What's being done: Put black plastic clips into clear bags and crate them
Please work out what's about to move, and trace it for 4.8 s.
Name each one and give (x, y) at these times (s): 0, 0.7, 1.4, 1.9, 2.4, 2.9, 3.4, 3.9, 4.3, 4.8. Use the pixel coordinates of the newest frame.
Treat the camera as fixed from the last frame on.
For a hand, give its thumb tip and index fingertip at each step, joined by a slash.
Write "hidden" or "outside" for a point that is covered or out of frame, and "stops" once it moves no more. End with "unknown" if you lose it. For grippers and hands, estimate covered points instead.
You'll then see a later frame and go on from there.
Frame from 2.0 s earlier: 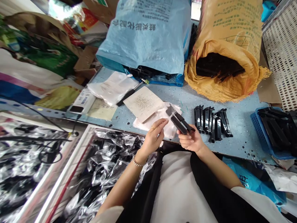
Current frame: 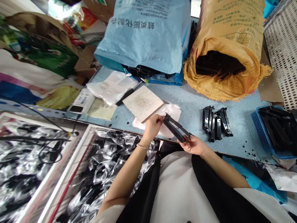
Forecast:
black plastic clips: (207, 119) (207, 119) (210, 121) (192, 123) (185, 123) (178, 124) (135, 168) hidden hidden hidden
black plastic clips: (215, 127) (215, 127) (215, 127) (215, 127) (215, 127) (215, 127) (215, 127) (208, 128) (195, 127) (178, 128)
clear plastic bag: (166, 118) (172, 122) hidden hidden hidden hidden hidden hidden hidden hidden
clear plastic bag: hidden hidden hidden (168, 117) (167, 121) (175, 120) (137, 166) hidden hidden hidden
left hand: (161, 120)/(163, 120) (174, 139)/(181, 128) unknown
right hand: (185, 137)/(182, 138) (178, 134)/(178, 137) (213, 114)/(204, 110) (201, 122)/(198, 119) (187, 132)/(186, 134) (180, 130)/(181, 133) (205, 130)/(201, 128) (209, 132)/(210, 134) (194, 132)/(194, 134) (180, 131)/(177, 133)

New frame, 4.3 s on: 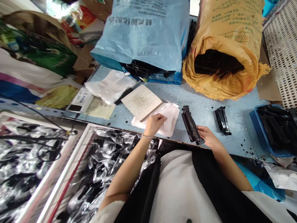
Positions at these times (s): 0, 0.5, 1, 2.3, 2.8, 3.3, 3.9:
black plastic clips: (191, 125) (175, 127) (186, 125) (175, 121) (129, 171) hidden hidden
black plastic clips: (223, 120) (223, 120) (223, 120) (223, 120) (223, 120) (208, 118) (199, 119)
clear plastic bag: (167, 118) (166, 116) (169, 117) (173, 116) (129, 168) hidden hidden
left hand: (166, 118)/(164, 121) (158, 119)/(162, 116) (168, 120)/(165, 115) (173, 136)/(180, 127) (141, 165)/(141, 163) (150, 143)/(149, 145) (166, 120)/(164, 121)
right hand: (192, 131)/(192, 133) (178, 130)/(175, 132) (187, 128)/(185, 131) (176, 124)/(177, 128) (206, 118)/(204, 115) (211, 126)/(206, 126) (200, 126)/(198, 128)

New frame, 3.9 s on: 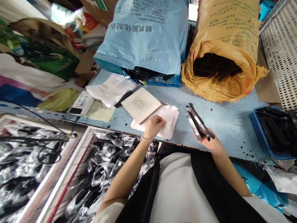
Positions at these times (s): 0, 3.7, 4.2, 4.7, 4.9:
black plastic clip: hidden hidden (206, 101) (213, 100) (205, 105)
black plastic clip: hidden hidden (197, 94) (202, 107) (202, 107)
left hand: (165, 123)/(163, 123) (208, 64)/(205, 59) (200, 86)/(198, 79) (213, 108)/(210, 91) (212, 108)/(209, 101)

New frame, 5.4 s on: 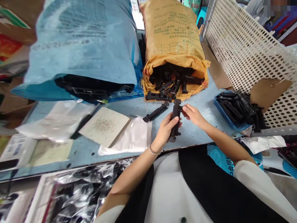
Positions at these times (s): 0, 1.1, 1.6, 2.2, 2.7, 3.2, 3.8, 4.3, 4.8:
black plastic clip: (175, 120) (182, 128) (182, 128) (177, 122) (179, 121) (181, 120) (181, 120) (185, 122) (192, 119)
black plastic clip: (155, 113) (173, 123) (175, 123) (166, 125) (182, 128) stops
black plastic clip: (158, 97) (158, 97) (158, 97) (158, 97) (163, 96) (170, 121) (164, 117) (168, 129) (171, 132)
right hand: (183, 109)/(183, 116) (188, 118)/(187, 117) (184, 112)/(184, 123) (171, 140)/(174, 139) (176, 134)/(179, 133) (178, 110)/(179, 115) (168, 137)/(173, 139) (185, 121)/(185, 118) (190, 113)/(187, 112)

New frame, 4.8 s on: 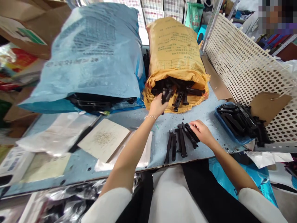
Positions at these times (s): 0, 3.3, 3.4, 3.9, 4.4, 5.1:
black plastic clips: (167, 95) (162, 145) (165, 146) (178, 138) stops
black plastic clips: hidden (175, 97) (176, 96) (163, 129) (166, 137) (160, 139)
left hand: (167, 103)/(166, 96) (159, 134)/(160, 129) (163, 136)/(164, 131) (160, 121)/(171, 119) (170, 130)/(167, 126) (161, 126)/(161, 129)
right hand: (191, 126)/(188, 124) (165, 107)/(166, 105) (168, 100)/(170, 98) (172, 126)/(167, 123) (171, 127)/(174, 128) (165, 157)/(168, 154)

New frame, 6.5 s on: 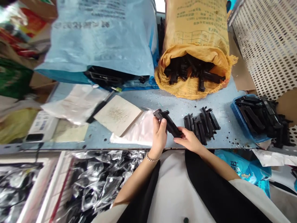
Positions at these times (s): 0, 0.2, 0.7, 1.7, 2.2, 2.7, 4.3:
black plastic clips: (189, 124) (189, 124) (189, 124) (189, 124) (188, 129) (178, 126) (163, 135)
black plastic clips: (168, 123) (172, 121) (163, 126) (153, 127) hidden hidden hidden
left hand: (160, 120)/(157, 113) (156, 127)/(152, 126) (147, 127)/(147, 129) (160, 151)/(166, 139) unknown
right hand: (173, 141)/(173, 130) (174, 137)/(174, 129) (172, 133)/(166, 139) (161, 139)/(162, 137) (187, 127)/(178, 125) (185, 121)/(181, 119) (167, 143)/(167, 144)

